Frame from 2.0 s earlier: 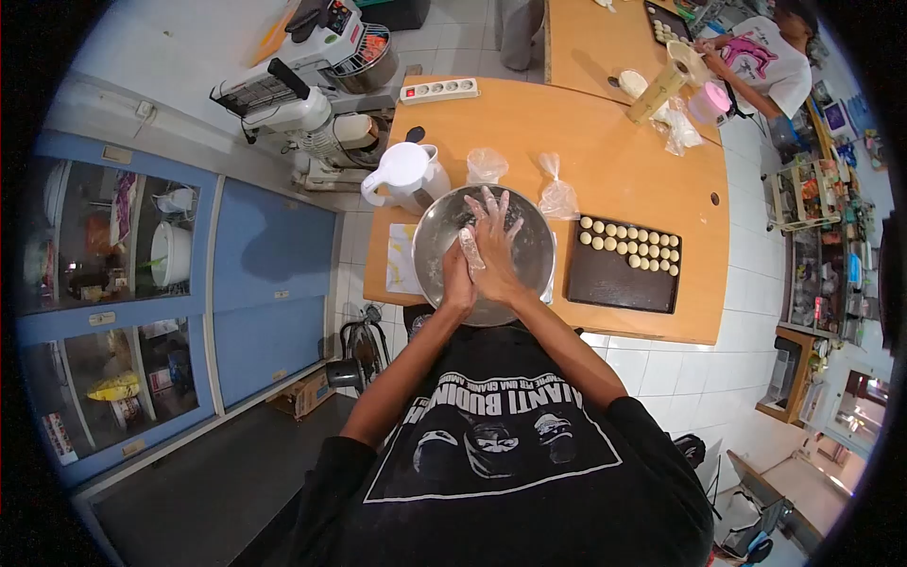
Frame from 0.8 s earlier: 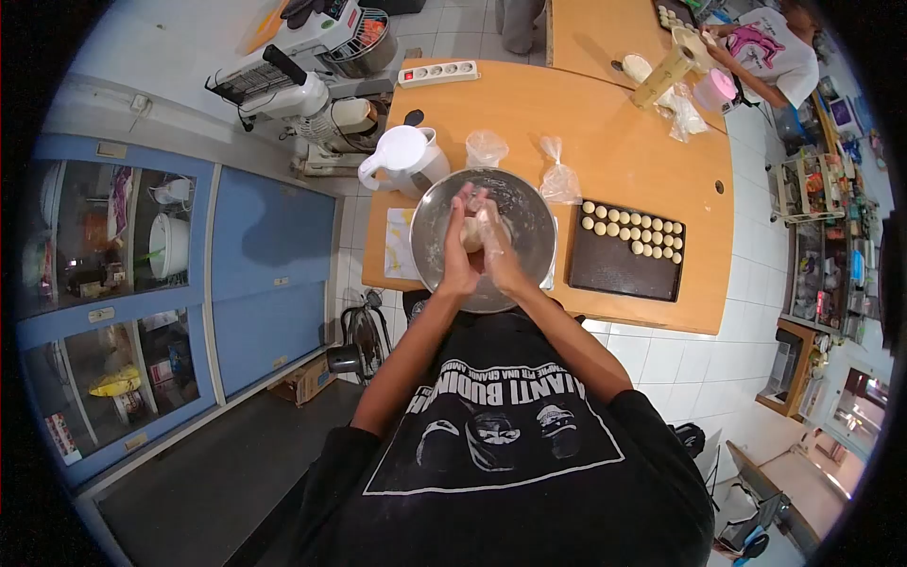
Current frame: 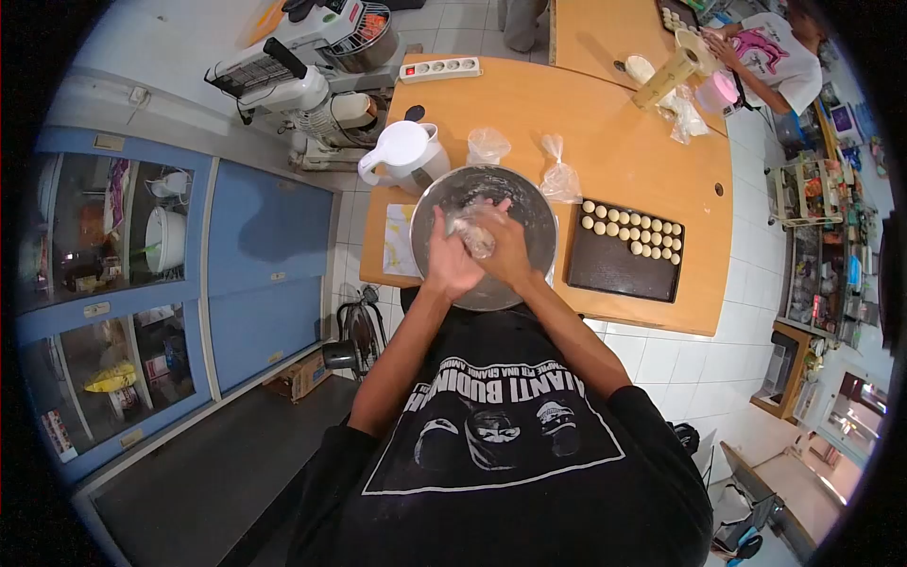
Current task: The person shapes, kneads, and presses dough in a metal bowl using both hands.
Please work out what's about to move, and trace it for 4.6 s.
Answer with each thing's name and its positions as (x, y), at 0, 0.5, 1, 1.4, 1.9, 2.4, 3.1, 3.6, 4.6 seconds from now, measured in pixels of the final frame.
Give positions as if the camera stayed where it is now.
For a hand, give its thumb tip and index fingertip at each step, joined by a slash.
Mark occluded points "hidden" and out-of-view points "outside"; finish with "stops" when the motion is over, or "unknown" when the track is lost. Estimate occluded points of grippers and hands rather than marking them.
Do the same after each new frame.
lump of pale dough: (478, 241) (475, 240) (460, 238) (469, 224) (482, 243) (471, 254) (481, 254) (467, 242) (477, 236)
left hand: (437, 203)/(490, 197) (456, 202)/(486, 192) (448, 195)/(459, 222) (438, 195)/(484, 188) (464, 208)/(491, 202) (440, 202)/(466, 212) (459, 214)/(484, 250) (444, 199)/(473, 220) (472, 220)/(474, 231)
right hand: (467, 227)/(464, 217) (478, 213)/(469, 217) (490, 208)/(490, 185) (462, 231)/(458, 207) (488, 210)/(475, 230) (475, 215)/(474, 199) (492, 198)/(485, 205) (470, 246)/(468, 245) (483, 258)/(481, 238)

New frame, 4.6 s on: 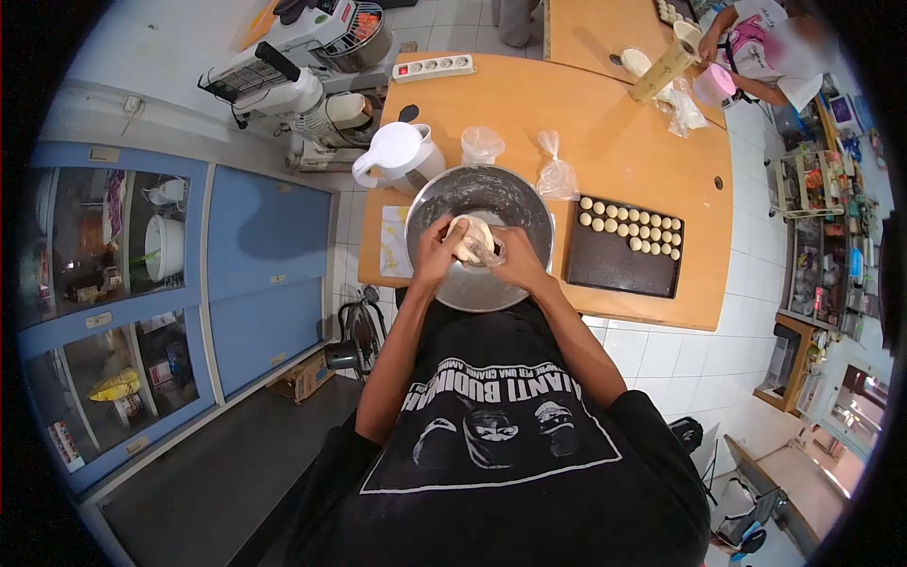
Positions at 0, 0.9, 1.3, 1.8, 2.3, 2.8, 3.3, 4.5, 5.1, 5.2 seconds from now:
lump of pale dough: (472, 238) (471, 231) (469, 240) (470, 225) (466, 234) (489, 229) (509, 244) hidden hidden (461, 230)
left hand: (466, 223)/(469, 233) (465, 234)/(468, 212) (462, 236)/(466, 238) (457, 225)/(463, 223) (447, 231)/(454, 220) (492, 249)/(487, 232) (452, 230)/(458, 228) (419, 218)/(418, 199) (420, 216)/(424, 204) (420, 217)/(424, 204)
right hand: (478, 260)/(476, 240) (472, 254)/(471, 233) (472, 263)/(470, 246) (476, 236)/(482, 217) (478, 239)/(473, 219) (500, 205)/(476, 210) (507, 207)/(503, 226) (446, 220)/(452, 215) (454, 223)/(462, 218) (454, 221)/(462, 217)

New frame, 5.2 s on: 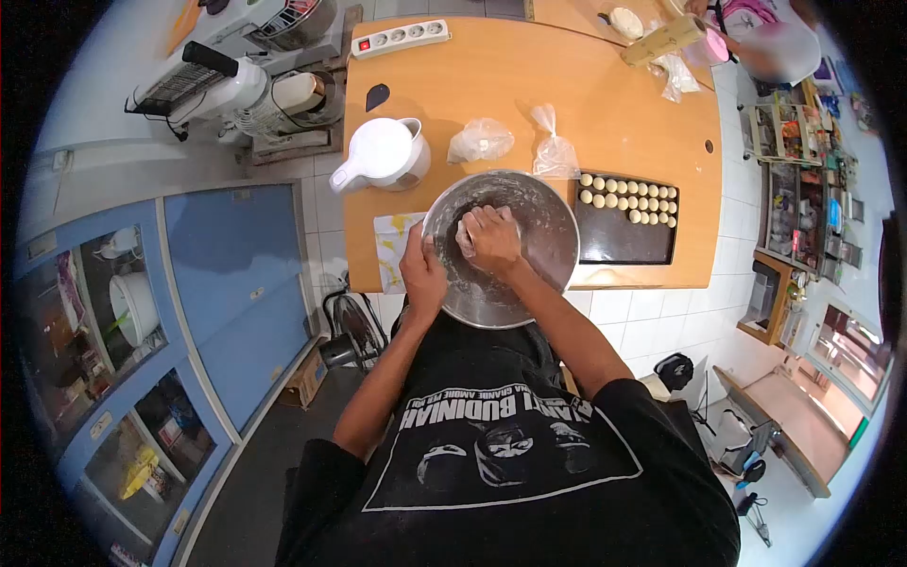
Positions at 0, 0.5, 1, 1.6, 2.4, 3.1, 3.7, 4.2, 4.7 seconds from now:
lump of pale dough: (471, 238) (499, 263) (509, 266) (504, 262) hidden hidden (488, 253) (510, 267) (501, 260)
left hand: (428, 236)/(430, 220) (435, 235)/(433, 216) (445, 231)/(444, 208) (443, 229)/(444, 209) (440, 229)/(441, 211) (439, 228)/(440, 209) stops
right hand: (461, 229)/(470, 223) (487, 210)/(490, 212) (518, 271)/(506, 245) (513, 268)/(502, 237) (468, 263)/(478, 251) (462, 243)/(473, 227) (477, 253)/(472, 229) (512, 276)/(504, 251) (511, 265)/(499, 238)

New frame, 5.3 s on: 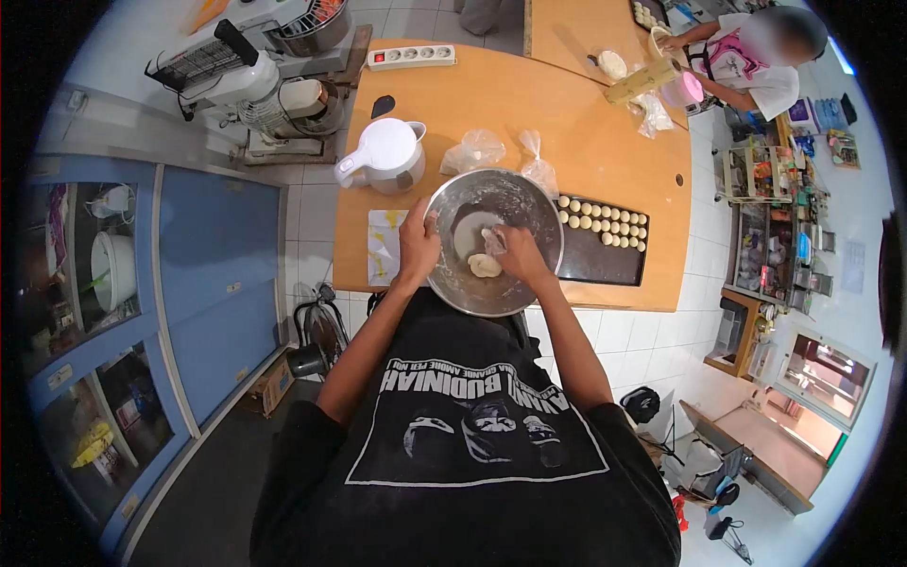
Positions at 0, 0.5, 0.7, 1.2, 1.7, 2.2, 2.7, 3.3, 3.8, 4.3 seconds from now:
right hand: (488, 240)/(490, 235) (467, 244)/(469, 244) (457, 242)/(466, 247) (446, 244)/(455, 236) (469, 214)/(475, 218) (471, 263)/(470, 233) (482, 261)/(471, 230) (461, 238)/(474, 240) (449, 262)/(455, 247) (445, 253)/(457, 237)

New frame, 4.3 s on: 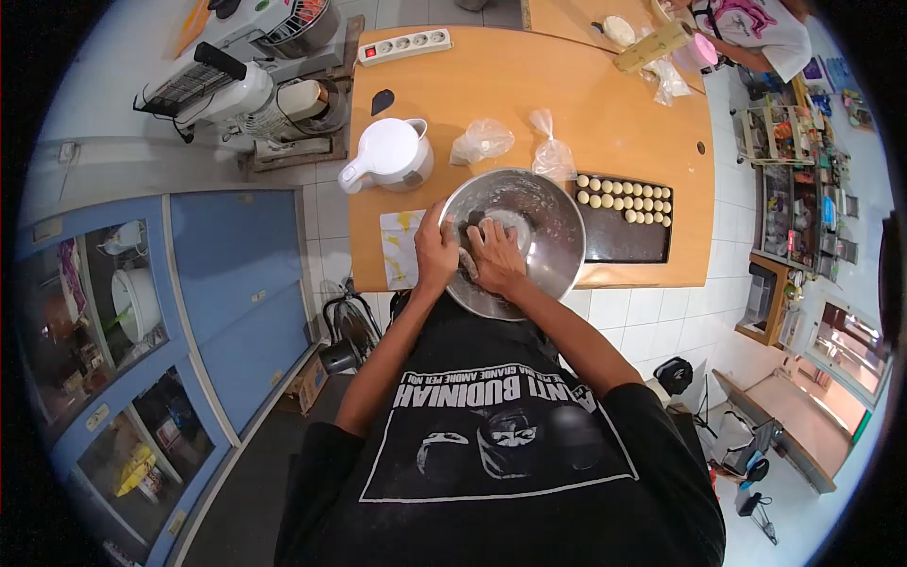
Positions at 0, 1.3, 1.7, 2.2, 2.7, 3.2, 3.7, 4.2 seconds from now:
right hand: (461, 252)/(473, 234) (499, 267)/(487, 240) (497, 260)/(482, 234) (485, 234)/(496, 233) (463, 257)/(468, 242) (463, 239)/(472, 225) (486, 210)/(488, 209) (504, 268)/(492, 243)

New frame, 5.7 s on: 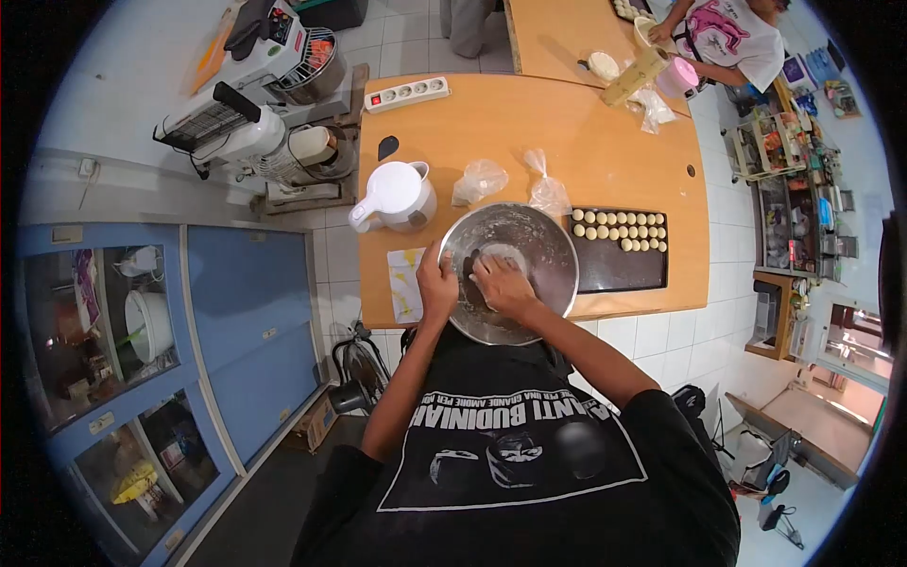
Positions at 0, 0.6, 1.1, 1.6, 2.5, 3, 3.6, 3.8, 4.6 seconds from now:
right hand: (475, 282)/(477, 267) (478, 260)/(486, 253) (501, 301)/(492, 283) (502, 292)/(488, 276) (469, 276)/(477, 272) (468, 268)/(475, 255) (473, 278)/(474, 268) (497, 300)/(490, 278) (501, 281)/(498, 265)

